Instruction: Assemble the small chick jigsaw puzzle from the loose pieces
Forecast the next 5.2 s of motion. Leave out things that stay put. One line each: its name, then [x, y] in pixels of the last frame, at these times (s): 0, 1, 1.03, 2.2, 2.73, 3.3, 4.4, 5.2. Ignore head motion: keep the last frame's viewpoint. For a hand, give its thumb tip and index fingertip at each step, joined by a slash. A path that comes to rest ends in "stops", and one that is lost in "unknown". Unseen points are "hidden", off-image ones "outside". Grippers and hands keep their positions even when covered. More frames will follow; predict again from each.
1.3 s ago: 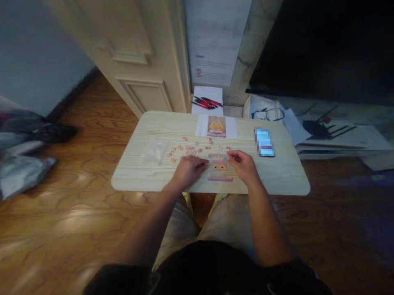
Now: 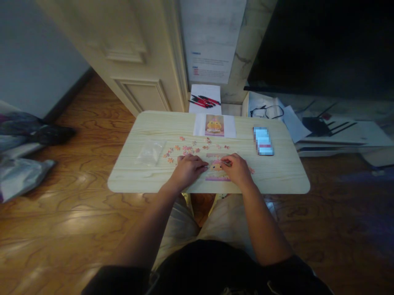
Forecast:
small pink puzzle piece: [222, 161] [231, 161] [231, 161] [243, 161] stops
small orange puzzle piece: [252, 171] hidden hidden hidden [250, 168] [239, 167] [225, 167] hidden
left hand: [206, 168]/[207, 167] [201, 166]/[201, 167] [203, 166]/[203, 166] [216, 182]/[220, 171] [216, 183]/[220, 171] [215, 181]/[217, 171] [213, 179]/[215, 166] [213, 178]/[214, 170]
right hand: [222, 163]/[220, 161] [232, 161]/[230, 161] [231, 161]/[229, 161] [247, 165]/[241, 161] [252, 170]/[250, 169] [243, 168]/[240, 166] [227, 169]/[223, 168] [222, 160]/[215, 157]

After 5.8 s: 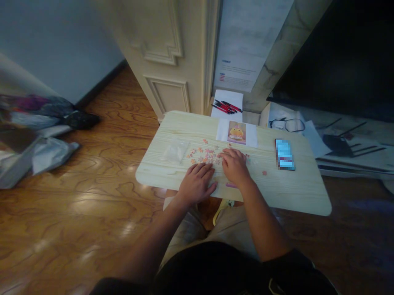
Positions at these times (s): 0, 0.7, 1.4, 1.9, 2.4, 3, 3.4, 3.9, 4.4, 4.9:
small yellow-orange puzzle piece: hidden [217, 155] [253, 167] [249, 166] [252, 165] [250, 164] [249, 169] [248, 168] [251, 169] [247, 168]
left hand: [216, 184]/[217, 171] [220, 186]/[222, 169] [243, 188]/[245, 172] stops
right hand: [224, 160]/[219, 156] [218, 156]/[217, 156] [254, 168]/[251, 165] [251, 167]/[248, 164] [253, 165]/[253, 164] [251, 164]/[250, 163] [251, 171]/[250, 170] [250, 170]/[248, 170] [254, 172]/[251, 169] [247, 171]/[246, 169]

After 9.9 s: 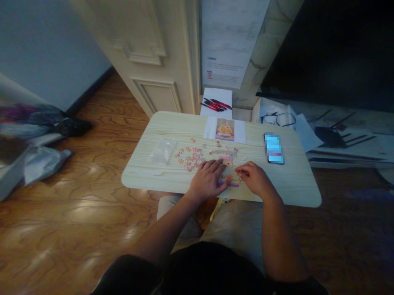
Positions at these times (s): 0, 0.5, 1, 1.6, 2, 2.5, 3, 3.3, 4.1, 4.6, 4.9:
small yellow-orange puzzle piece: hidden hidden hidden hidden [185, 162] [236, 162] [235, 161] [235, 161] [241, 164] [241, 164] [242, 168]
left hand: [228, 183]/[227, 167] [227, 182]/[227, 167] [226, 183]/[227, 170] [179, 182]/[182, 175] [184, 183]/[186, 173] [220, 179]/[222, 168] [232, 181]/[232, 167] [233, 181]/[232, 167] [231, 180]/[231, 166] stops
right hand: [240, 172]/[235, 171] [240, 173]/[235, 172] [239, 170]/[235, 171] [192, 165]/[189, 166] [188, 164]/[187, 165] [239, 163]/[235, 161] [239, 162]/[234, 162] [238, 161]/[234, 162] [242, 165]/[238, 164] [245, 166]/[242, 165] [246, 168]/[243, 167]

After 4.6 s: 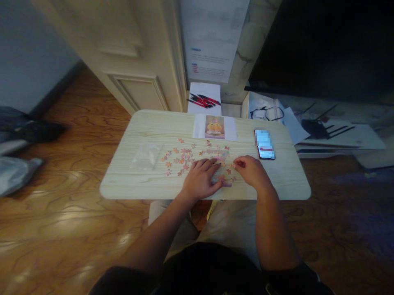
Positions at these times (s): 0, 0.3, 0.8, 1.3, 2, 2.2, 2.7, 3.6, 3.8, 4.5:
small yellow-orange puzzle piece: hidden hidden hidden [165, 159] [206, 166] [235, 165] [227, 161] [236, 164] [237, 166] hidden
left hand: [224, 179]/[223, 166] [223, 181]/[223, 169] [167, 179]/[170, 175] [158, 187]/[162, 182] [193, 179]/[195, 170] [214, 179]/[215, 168] [221, 181]/[222, 168] stops
right hand: [238, 165]/[235, 164] [239, 167]/[236, 166] [187, 168]/[183, 167] [167, 160]/[167, 161] [210, 166]/[205, 165] [237, 166]/[232, 164] [232, 160]/[226, 159] [240, 163]/[235, 162] [239, 159]/[234, 158] [233, 148]/[230, 146]

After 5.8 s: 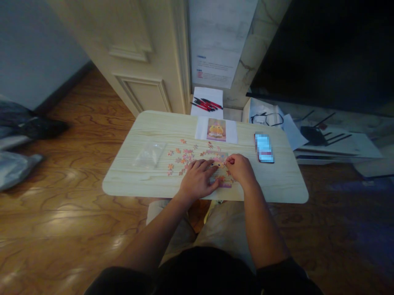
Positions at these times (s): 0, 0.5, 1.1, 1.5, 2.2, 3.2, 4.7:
small dark pink puzzle piece: [226, 161] [232, 161] [237, 167] [235, 170] [226, 165] stops
right hand: [227, 162]/[226, 163] [235, 163]/[231, 161] [241, 169]/[235, 167] [234, 172]/[233, 170] [227, 168]/[226, 166] [228, 167]/[225, 165] [230, 165]/[226, 163]

